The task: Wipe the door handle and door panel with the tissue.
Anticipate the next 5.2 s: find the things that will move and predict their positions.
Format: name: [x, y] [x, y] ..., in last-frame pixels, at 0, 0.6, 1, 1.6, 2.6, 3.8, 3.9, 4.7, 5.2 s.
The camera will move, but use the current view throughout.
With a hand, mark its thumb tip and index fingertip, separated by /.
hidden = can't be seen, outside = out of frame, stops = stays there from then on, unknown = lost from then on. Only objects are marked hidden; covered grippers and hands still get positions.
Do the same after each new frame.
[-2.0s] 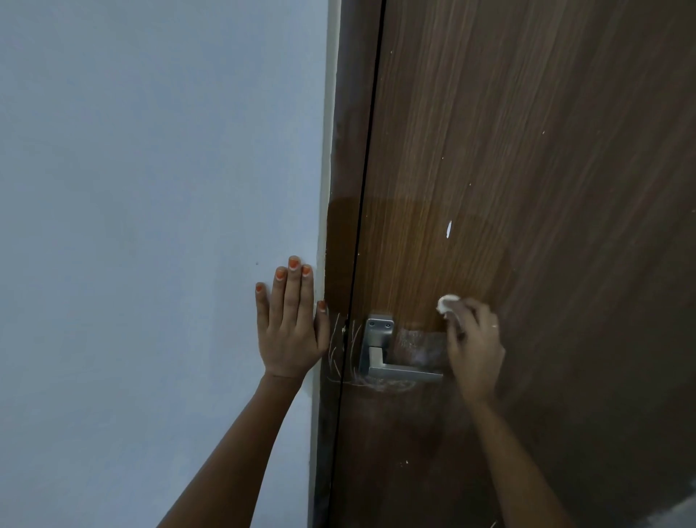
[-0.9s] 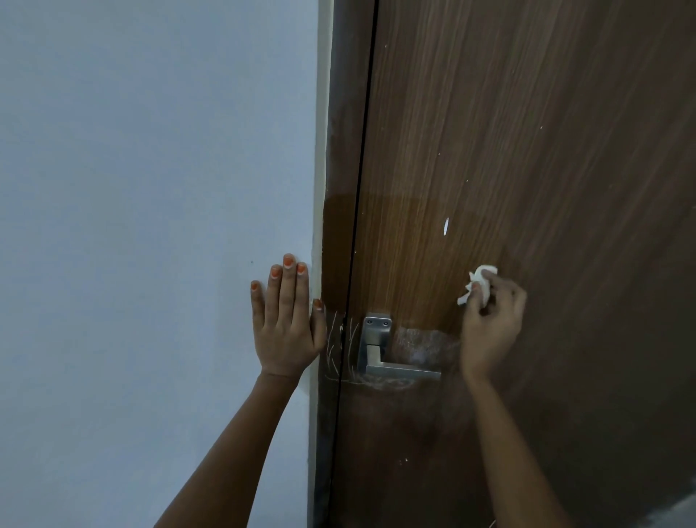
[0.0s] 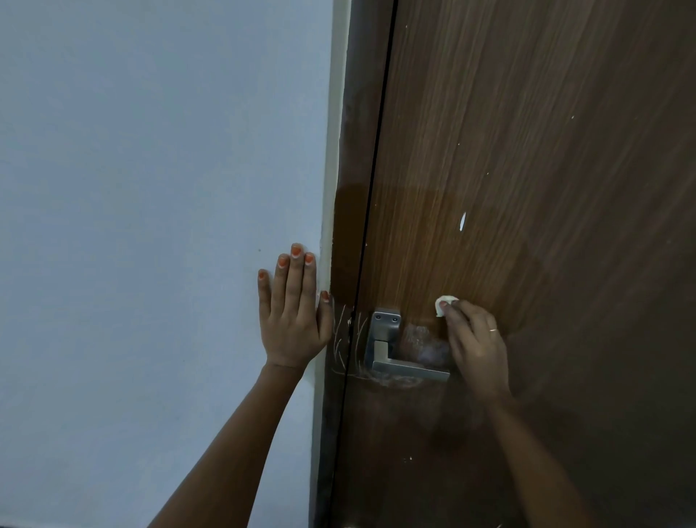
crumpled white tissue: [446, 306] [428, 332] [431, 322] [426, 334] [442, 359] [505, 342] [511, 318] [505, 258] [452, 362]
right hand: [456, 319]/[449, 301] [415, 361]/[420, 326] [411, 346]/[427, 315] [409, 358]/[414, 323] [428, 384]/[432, 377] [468, 353]/[494, 336] [470, 329]/[498, 311] [461, 279]/[498, 249] [421, 382]/[435, 370]

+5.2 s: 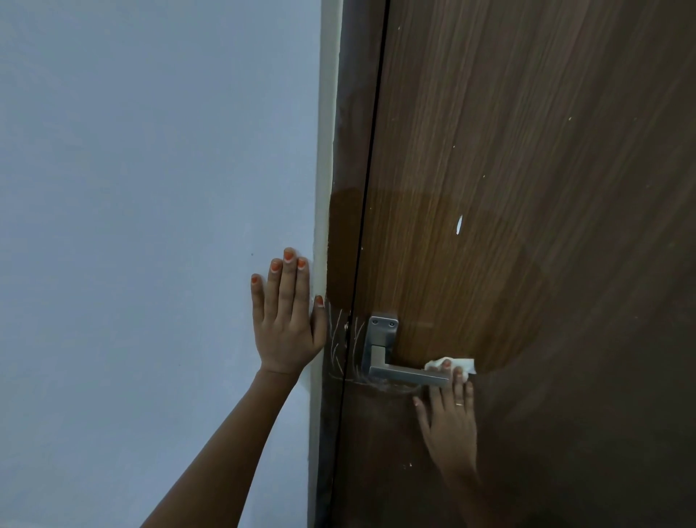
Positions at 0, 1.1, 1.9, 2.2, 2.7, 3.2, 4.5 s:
crumpled white tissue: [451, 367] [491, 358] [416, 358] [417, 364] [377, 382] [357, 374] [358, 319]
right hand: [420, 388]/[434, 375] [443, 371]/[483, 351] [371, 386]/[383, 376] [389, 387]/[402, 380] [346, 394]/[368, 386] [336, 388]/[349, 383] [321, 364]/[348, 328]

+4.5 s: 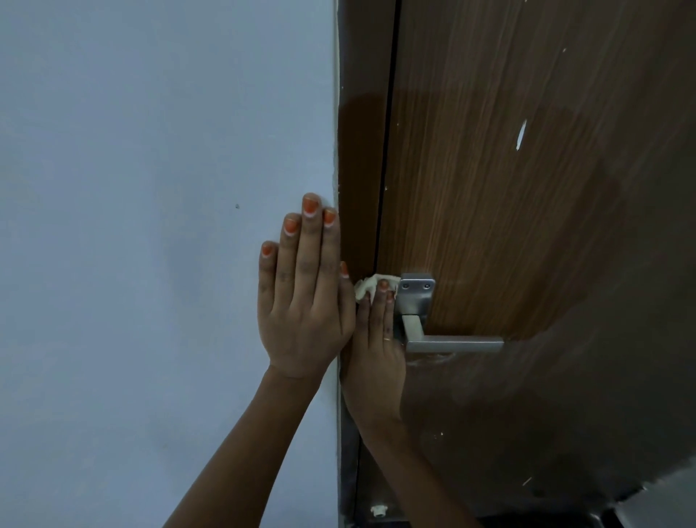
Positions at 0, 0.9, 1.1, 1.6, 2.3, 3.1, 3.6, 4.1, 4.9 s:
crumpled white tissue: [376, 286] [360, 255] [361, 285] [363, 310] [361, 338] [374, 348] [368, 372] [354, 358] [419, 367]
right hand: [339, 346]/[366, 298] [326, 314]/[349, 258] [331, 345]/[339, 292] [334, 366]/[341, 319] [351, 384]/[353, 344] [369, 390]/[369, 355] [379, 421]/[364, 381] [333, 404]/[345, 358] [397, 426]/[411, 382]

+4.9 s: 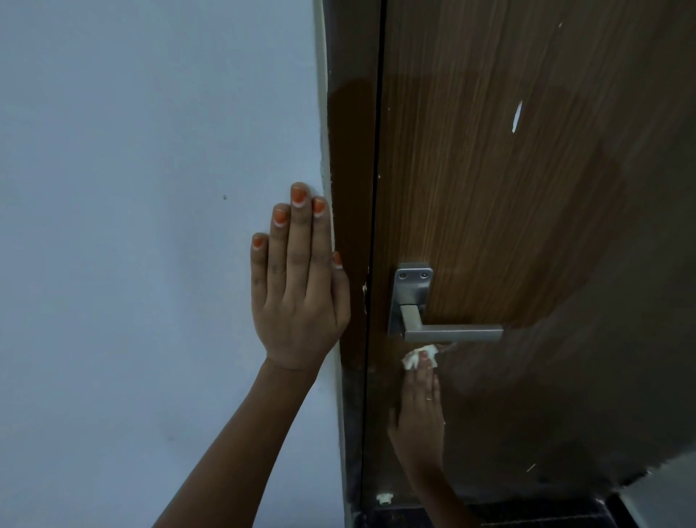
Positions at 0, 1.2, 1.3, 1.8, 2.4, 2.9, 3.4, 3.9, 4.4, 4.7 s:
crumpled white tissue: [420, 357] [454, 322] [436, 345] [443, 346] [493, 351] [521, 341] [550, 307] [521, 292] [452, 344] [422, 356]
right hand: [398, 416]/[412, 373] [403, 347]/[423, 340] [398, 363]/[419, 348] [396, 365]/[424, 341] [448, 359]/[484, 346] [481, 348]/[516, 335] [506, 320]/[543, 302] [480, 324]/[505, 296] [411, 367]/[434, 342] [389, 385]/[406, 373]

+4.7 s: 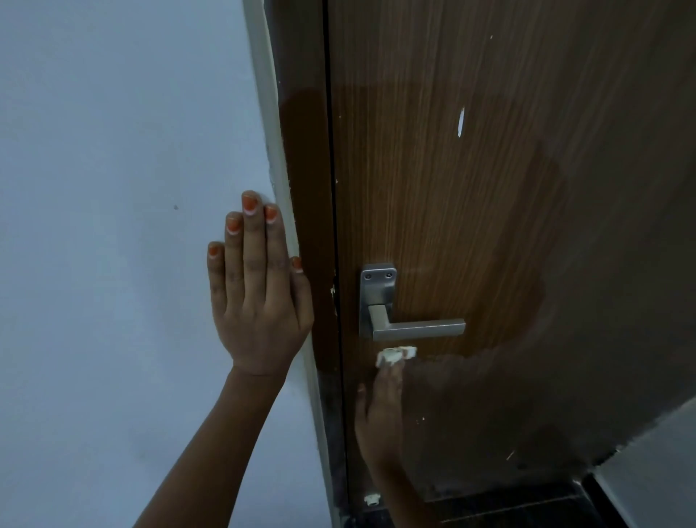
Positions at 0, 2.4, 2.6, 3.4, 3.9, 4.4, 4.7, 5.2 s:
crumpled white tissue: [396, 355] hidden [507, 205] [475, 167] [427, 202] [477, 242] [475, 294] [428, 344]

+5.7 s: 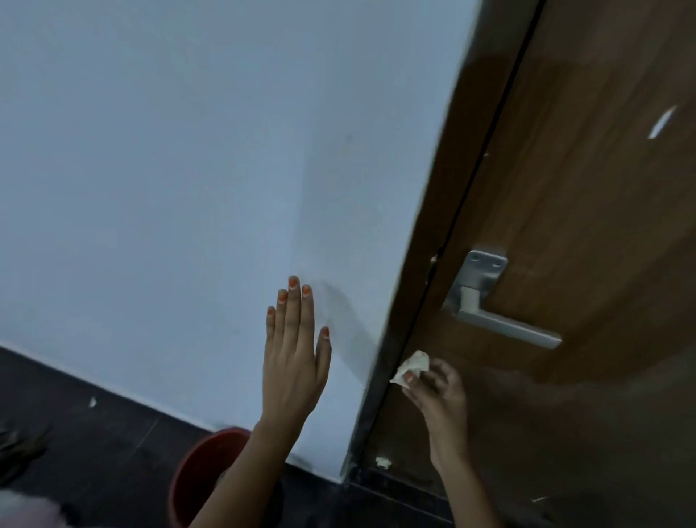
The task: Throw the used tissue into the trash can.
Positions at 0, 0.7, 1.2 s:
crumpled white tissue: [411, 368] [193, 436] [140, 479]
left hand: [324, 324]/[303, 281] [119, 416]/[106, 375] [115, 417]/[102, 382]
right hand: [406, 376]/[423, 360] [195, 437]/[204, 420] [196, 433]/[200, 425]

